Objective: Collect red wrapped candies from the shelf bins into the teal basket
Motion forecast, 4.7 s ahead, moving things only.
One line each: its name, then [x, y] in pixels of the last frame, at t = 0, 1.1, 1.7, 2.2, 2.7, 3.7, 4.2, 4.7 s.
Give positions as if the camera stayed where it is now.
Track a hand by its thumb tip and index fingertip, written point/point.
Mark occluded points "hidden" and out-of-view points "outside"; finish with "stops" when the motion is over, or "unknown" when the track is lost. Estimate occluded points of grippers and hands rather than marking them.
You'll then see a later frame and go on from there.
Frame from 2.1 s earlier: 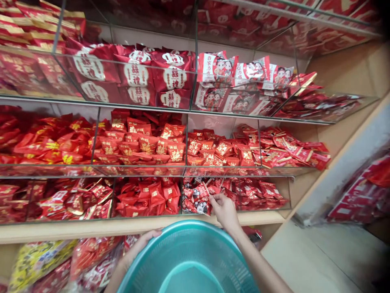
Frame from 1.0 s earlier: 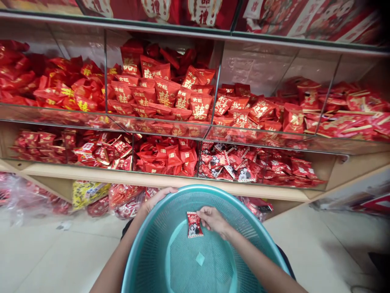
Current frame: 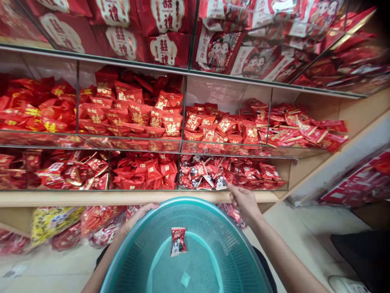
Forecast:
teal plastic basket: [185, 254] [185, 269] [185, 268] [184, 263] [186, 256] [183, 265] [185, 271] [186, 274]
red cartoon candy packet: hidden [200, 227] [190, 238] [191, 243] stops
red cartoon candy packet: hidden hidden hidden hidden hidden [212, 218] [202, 248] [202, 262]
right hand: [227, 182]/[233, 195] [211, 228]/[215, 234] [196, 244]/[200, 248] [197, 249]/[199, 258] [232, 175]/[233, 174] [221, 242]/[215, 235] [209, 246]/[205, 249] [206, 276]/[197, 271]

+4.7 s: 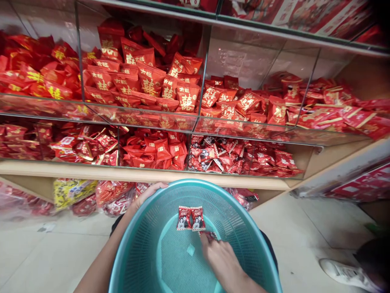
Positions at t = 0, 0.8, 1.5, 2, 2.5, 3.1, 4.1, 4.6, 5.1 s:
teal plastic basket: [193, 244] [193, 242] [192, 235] [193, 234] [191, 233] [191, 237] stops
red cartoon candy packet: [208, 236] [202, 245] [207, 213] [209, 223] stops
red cartoon candy packet: hidden hidden hidden hidden [228, 157] [219, 187] [192, 211] stops
right hand: [210, 247]/[201, 243] [211, 253]/[200, 240] [209, 216]/[210, 210] [223, 163]/[228, 155] [224, 159]/[230, 153] [225, 187]/[218, 182] [192, 211]/[194, 198] [206, 178]/[204, 176] [217, 152]/[215, 156]

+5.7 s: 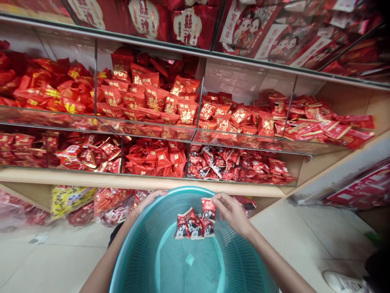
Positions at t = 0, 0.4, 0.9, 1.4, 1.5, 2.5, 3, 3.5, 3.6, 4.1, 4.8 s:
teal plastic basket: [191, 248] [190, 248] [191, 242] [192, 240] [190, 240] [190, 243] stops
red cartoon candy packet: [208, 210] [205, 217] [202, 216] stops
red cartoon candy packet: hidden hidden hidden hidden hidden hidden [219, 185] [208, 201] [207, 202] [199, 213] [197, 212]
right hand: [214, 199]/[213, 203] [208, 204]/[208, 209] [205, 205]/[205, 204] [220, 169]/[219, 173] [221, 163]/[220, 164] [218, 146]/[213, 152] [232, 186]/[227, 184] [204, 214]/[196, 204] [204, 216]/[195, 205] [195, 228]/[190, 224] [200, 179]/[200, 174]

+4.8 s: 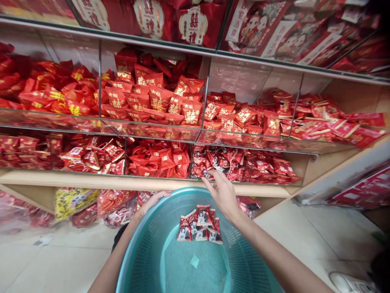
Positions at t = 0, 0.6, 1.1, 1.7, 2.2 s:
red cartoon candy packet: hidden [200, 170] [209, 174] [186, 214] [185, 217]
right hand: [204, 180]/[205, 175] [198, 174]/[201, 168] [210, 180]/[215, 172] [187, 212]/[190, 208] [186, 217]/[187, 215]

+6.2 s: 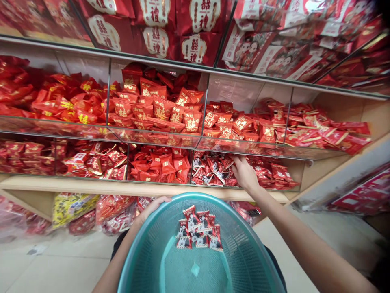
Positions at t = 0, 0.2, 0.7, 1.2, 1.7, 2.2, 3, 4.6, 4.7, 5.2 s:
teal plastic basket: [199, 251] [199, 252] [199, 257] [200, 263] [198, 264] [199, 265] [199, 266] [198, 268] [199, 268] [197, 262]
red cartoon candy packet: hidden hidden [229, 178] [217, 208] [209, 220] [226, 224] [219, 233] [219, 241] [218, 239] [216, 233]
right hand: [234, 165]/[229, 156] [233, 165]/[230, 162] [238, 174]/[233, 175] [225, 206]/[221, 207] [220, 231]/[211, 224] [230, 220]/[229, 225] [223, 225]/[217, 220] [230, 256]/[220, 236] [227, 251]/[217, 233] [218, 232]/[214, 219]

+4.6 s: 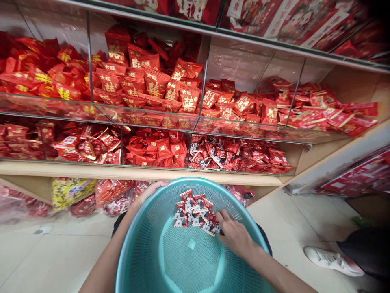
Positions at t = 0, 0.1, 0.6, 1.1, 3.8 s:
right hand: [224, 232]/[216, 216] [221, 229]/[212, 213] [214, 212]/[211, 201] [237, 165]/[234, 166] [224, 165]/[223, 163]

